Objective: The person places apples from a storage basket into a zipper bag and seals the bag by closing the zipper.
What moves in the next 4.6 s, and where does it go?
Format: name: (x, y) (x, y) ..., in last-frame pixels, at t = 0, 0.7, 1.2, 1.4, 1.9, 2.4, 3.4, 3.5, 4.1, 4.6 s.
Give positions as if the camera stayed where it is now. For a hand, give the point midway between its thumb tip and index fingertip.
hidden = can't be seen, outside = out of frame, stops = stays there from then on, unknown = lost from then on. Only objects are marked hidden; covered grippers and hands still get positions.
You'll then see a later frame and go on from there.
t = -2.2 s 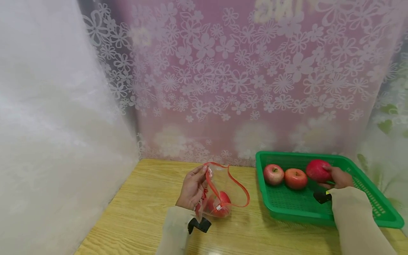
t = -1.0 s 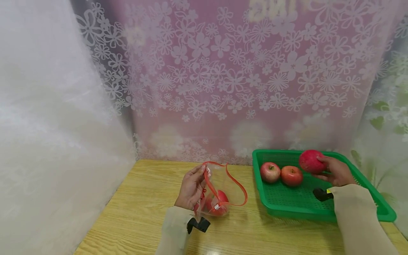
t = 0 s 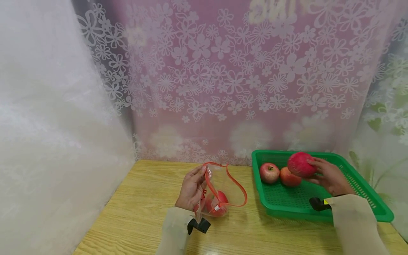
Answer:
deep red apple: (301, 165) (290, 169) (284, 172) (281, 173) (272, 175) (261, 178) (244, 181) (243, 181) (237, 186) (234, 184)
right hand: (311, 158) (301, 162) (295, 164) (291, 164) (282, 166) (270, 167) (251, 171) (251, 171) (244, 175) (240, 174)

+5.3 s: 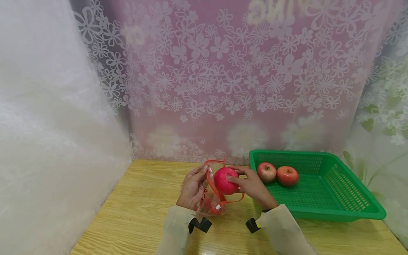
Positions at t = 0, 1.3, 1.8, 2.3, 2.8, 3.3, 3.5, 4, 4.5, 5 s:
deep red apple: (226, 181) (216, 182) (208, 189) stops
right hand: (232, 171) (229, 170) (236, 168) (245, 167) (253, 167) (260, 166) (262, 166) (270, 165) (274, 163) (278, 163)

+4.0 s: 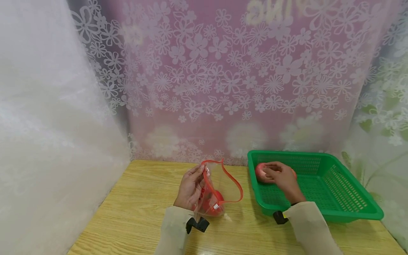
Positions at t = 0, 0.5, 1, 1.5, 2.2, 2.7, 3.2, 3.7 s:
right hand: (268, 165) (272, 164) (276, 163) (283, 161) (291, 160) (296, 161) (299, 165) (299, 167)

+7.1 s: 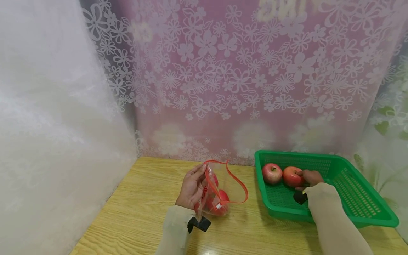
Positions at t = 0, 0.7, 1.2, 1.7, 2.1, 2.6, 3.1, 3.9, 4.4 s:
orange-red apple: hidden (294, 175) (295, 174) (294, 173) (292, 172) (288, 171) (281, 171) (265, 174) (254, 177)

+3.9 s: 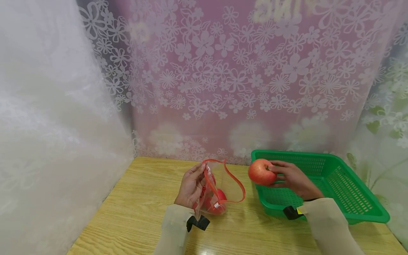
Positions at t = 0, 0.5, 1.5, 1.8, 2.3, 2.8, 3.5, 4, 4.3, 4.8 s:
orange-red apple: (262, 172) (251, 175) (234, 182) (232, 183) (227, 187) (229, 190) stops
right hand: (272, 164) (259, 167) (241, 172) (237, 174) (239, 173) (246, 173) (246, 178) (246, 181) (245, 183) (245, 186)

